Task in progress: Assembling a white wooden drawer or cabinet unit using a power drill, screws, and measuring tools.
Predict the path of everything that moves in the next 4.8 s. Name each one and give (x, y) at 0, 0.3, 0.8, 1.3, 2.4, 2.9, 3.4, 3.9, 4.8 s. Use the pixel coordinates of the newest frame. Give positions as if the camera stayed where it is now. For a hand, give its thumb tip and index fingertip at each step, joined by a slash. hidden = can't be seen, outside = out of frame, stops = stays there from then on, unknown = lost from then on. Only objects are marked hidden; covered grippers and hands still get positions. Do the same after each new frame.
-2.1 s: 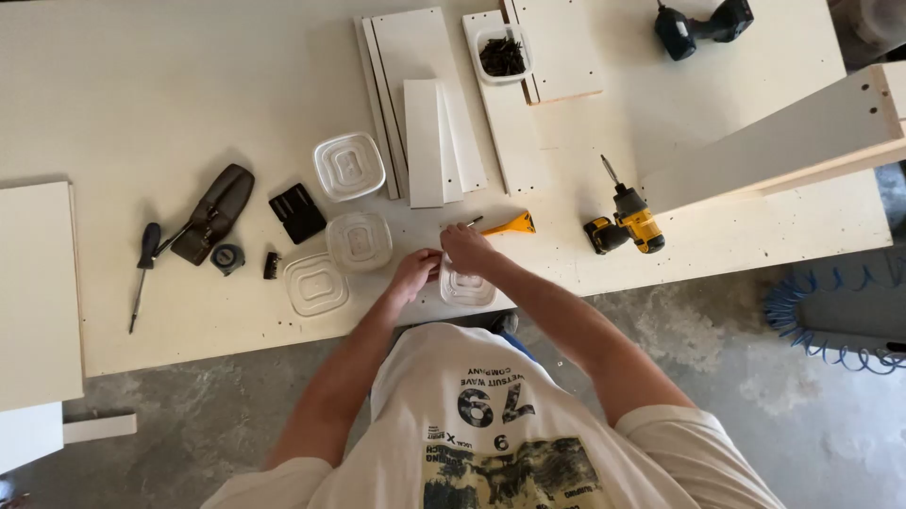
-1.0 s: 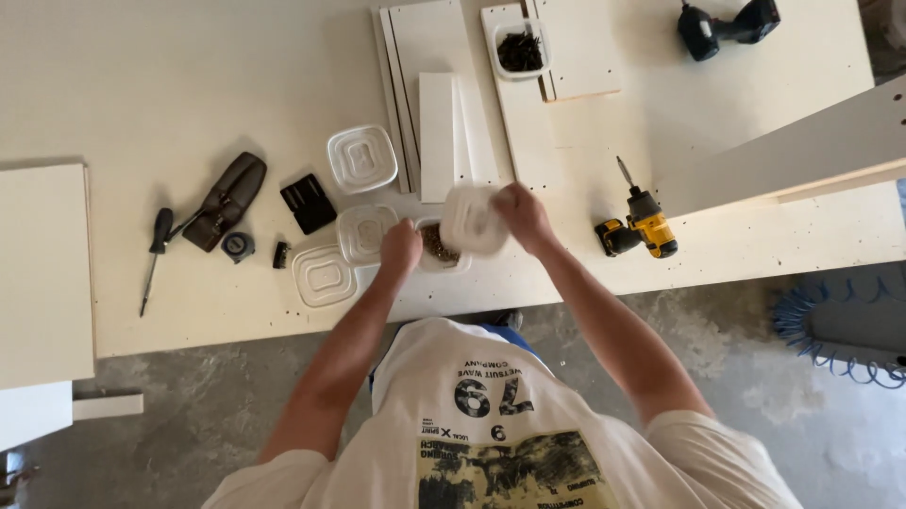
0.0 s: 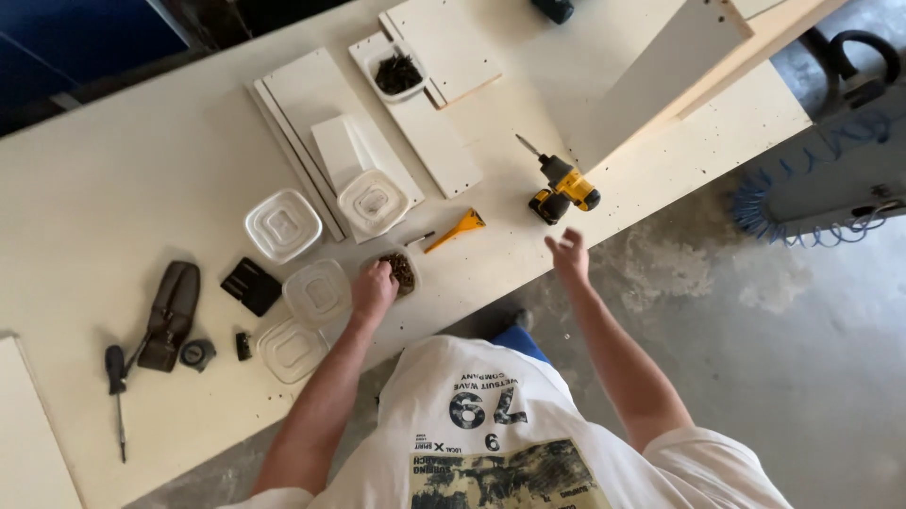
yellow and black cordless drill: (568, 182) (568, 182) (657, 237) (758, 267) (859, 169) (858, 173) (840, 153) (823, 132) (815, 133)
white wooden drawer box: (687, 71) (687, 71) (687, 71) (687, 71) (687, 71) (687, 71) (687, 71) (687, 71) (733, 19)
small screw: hidden hidden hidden hidden (783, 94) (826, 71) (866, 17) (744, 43) (728, 31)
left hand: (390, 277)/(387, 276) (381, 268)/(378, 270) (528, 221)/(529, 217) (595, 181)/(594, 185) (775, 86)/(771, 79) (826, 61)/(812, 46) (857, 24)/(873, 17) outside outside
right hand: (544, 237)/(568, 231) (539, 194)/(552, 186) (620, 257)/(622, 256) (714, 275)/(718, 277) (824, 155)/(801, 159) (803, 181)/(811, 160) (778, 157)/(791, 151) (777, 141)/(777, 139) (773, 140)/(775, 139)

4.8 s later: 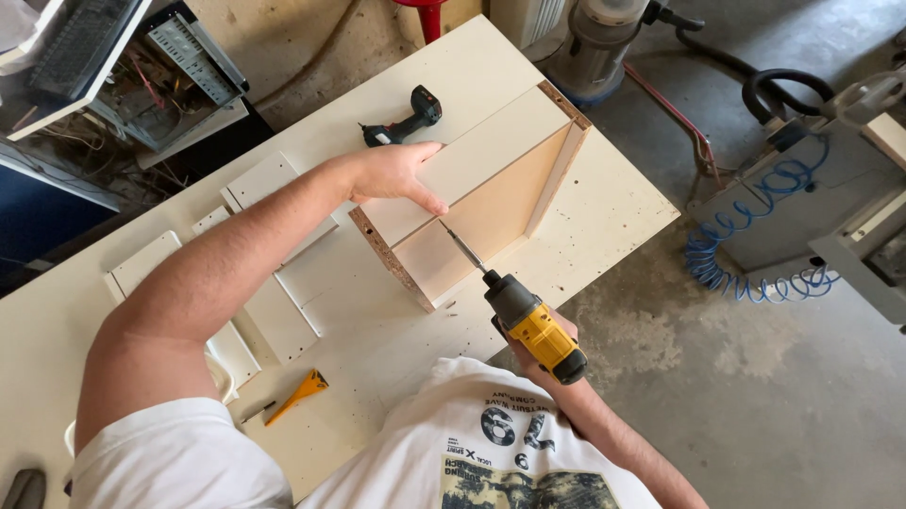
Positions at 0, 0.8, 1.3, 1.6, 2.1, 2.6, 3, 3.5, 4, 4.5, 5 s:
yellow and black cordless drill: (535, 327) (536, 328) (533, 330) (532, 329) (526, 331) (526, 329) (527, 327) (529, 329) (525, 335) (520, 329) (517, 326)
left hand: (445, 215)/(456, 166) (440, 228)/(449, 216) (445, 228)/(448, 227) (445, 228)/(445, 229) (442, 227)/(442, 227) (443, 225)/(442, 226) (444, 230)/(446, 229) (432, 218)/(425, 177) (432, 227)/(430, 180) (434, 227)/(431, 172) (426, 228)/(418, 189)

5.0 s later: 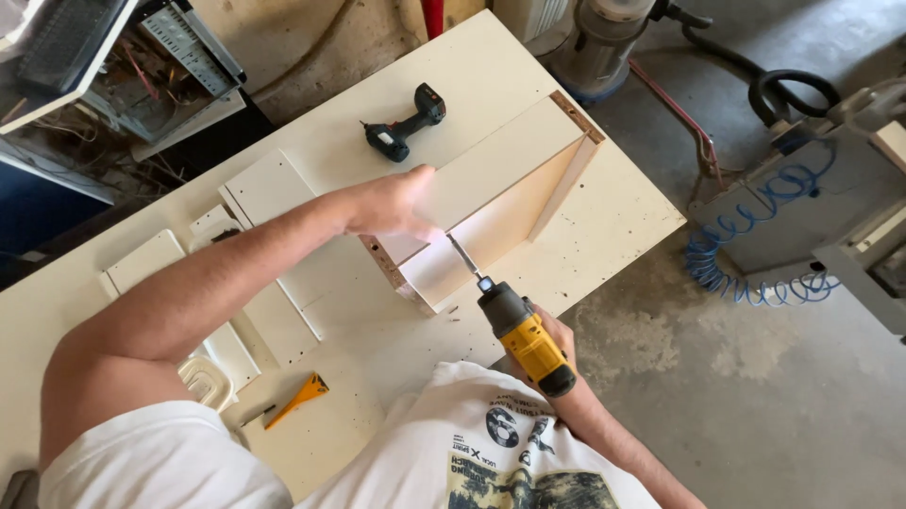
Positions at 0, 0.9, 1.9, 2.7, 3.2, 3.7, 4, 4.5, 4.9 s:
yellow and black cordless drill: (525, 336) (532, 353) (614, 384) (668, 359) (649, 348) (657, 319) (627, 292) (612, 279) (606, 278)
small screw: hidden hidden (453, 308) (577, 290) (590, 286) (581, 237) (535, 192) (525, 179) (517, 180)
left hand: (437, 239)/(427, 197) (450, 239)/(434, 166) (454, 318)/(453, 322) (565, 281)/(561, 274) (585, 281)/(578, 271) (582, 228)/(596, 207) (519, 150)/(503, 108) (503, 157)/(500, 126) (503, 158)/(500, 126)
right hand: (508, 339)/(519, 325) (521, 347)/(527, 314) (597, 391)/(601, 380) (642, 375)/(641, 366) (648, 369)/(647, 360) (607, 326)/(607, 313) (586, 305)/(589, 291) (575, 278)/(578, 280) (572, 273)/(575, 275)

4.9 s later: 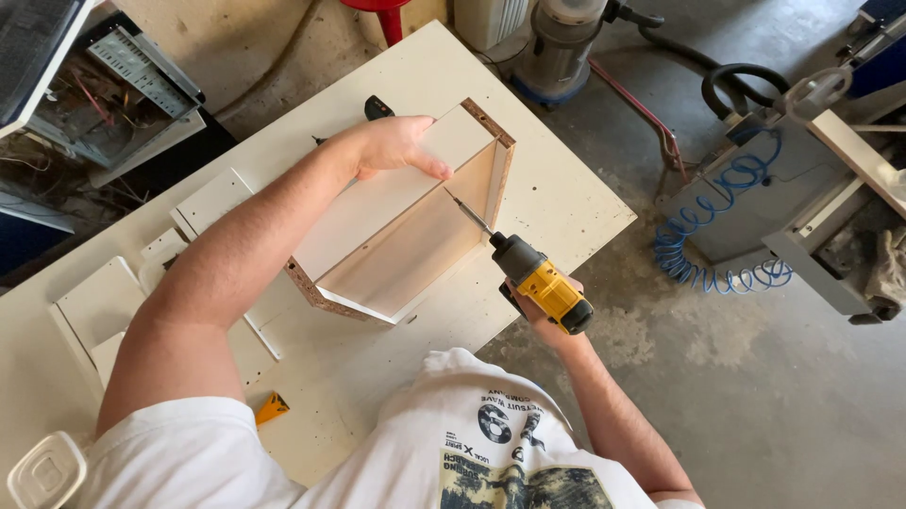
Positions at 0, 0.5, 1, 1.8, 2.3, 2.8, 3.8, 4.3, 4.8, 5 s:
yellow and black cordless drill: (541, 283) (539, 283) (539, 284) (553, 308) (542, 292) (546, 288) (540, 292) (536, 290) (533, 284) (535, 279)
left hand: (430, 172)/(429, 140) (442, 175)/(445, 140) (441, 177)/(437, 150) (454, 195)/(458, 188) (460, 190)/(456, 197) (465, 189)/(462, 196) (441, 188)/(453, 158) (442, 192)/(449, 162) stops
right hand: (508, 280)/(512, 282) (505, 282)/(510, 283) (510, 284)/(516, 289) (515, 301)/(525, 296) (508, 296)/(521, 296) (506, 285)/(513, 285) (504, 284)/(517, 288) (501, 285)/(513, 282) stops

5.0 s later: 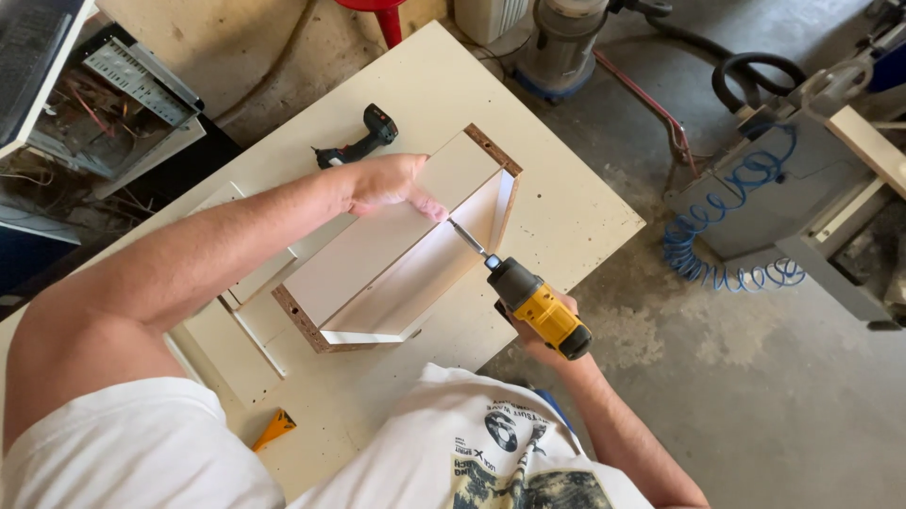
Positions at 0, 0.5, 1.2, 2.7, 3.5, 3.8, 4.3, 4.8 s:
yellow and black cordless drill: (541, 307) (541, 309) (539, 356) outside (78, 497) outside (21, 434) (5, 429)
left hand: (439, 218)/(448, 188) (443, 223)/(451, 191) (455, 217)/(449, 189) outside outside outside (16, 415)/(19, 431) (23, 427)/(15, 452)
right hand: (509, 317)/(513, 303) (516, 324)/(514, 304) (524, 370)/(528, 347) (416, 346)/(416, 341) (332, 422)/(341, 412) (396, 415)/(399, 411) (391, 419)/(394, 416) (386, 415)/(391, 414)

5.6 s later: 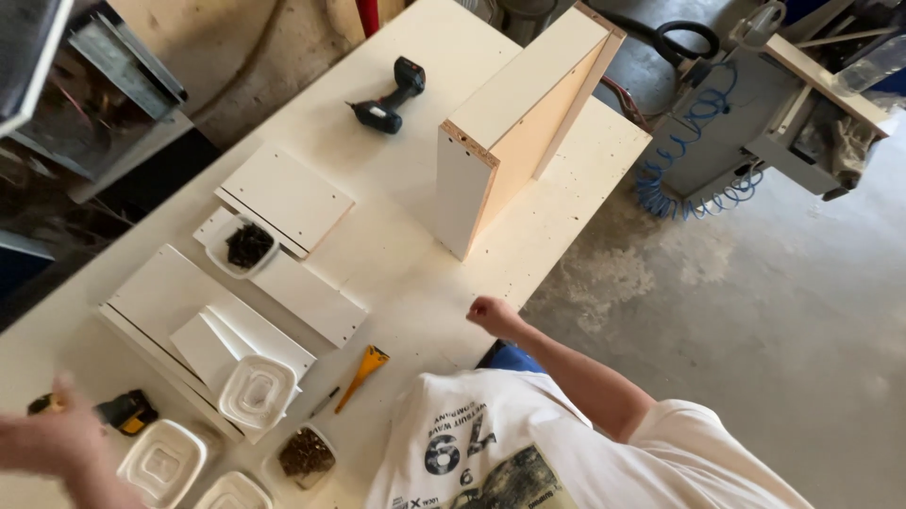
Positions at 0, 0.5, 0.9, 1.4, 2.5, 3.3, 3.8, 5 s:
white wooden drawer box: (521, 124) (520, 125) (544, 87) (521, 159) (528, 183) stops
wide workbench drawer: hidden hidden hidden hidden hidden (508, 317) (520, 351) (532, 347)
left hand: (65, 372)/(10, 410) (455, 265)/(412, 214) (504, 207)/(464, 164) (548, 181)/(507, 137) (585, 299)/(576, 294) (531, 372)/(523, 374) (529, 375)/(523, 383) (544, 381)/(540, 388)
right hand: (468, 312)/(473, 310) (454, 224)/(476, 218) (511, 153)/(529, 167) (583, 105)/(580, 128) (539, 308)/(529, 301) (526, 337)/(515, 323) (564, 354)/(561, 351) (565, 323)/(564, 317)

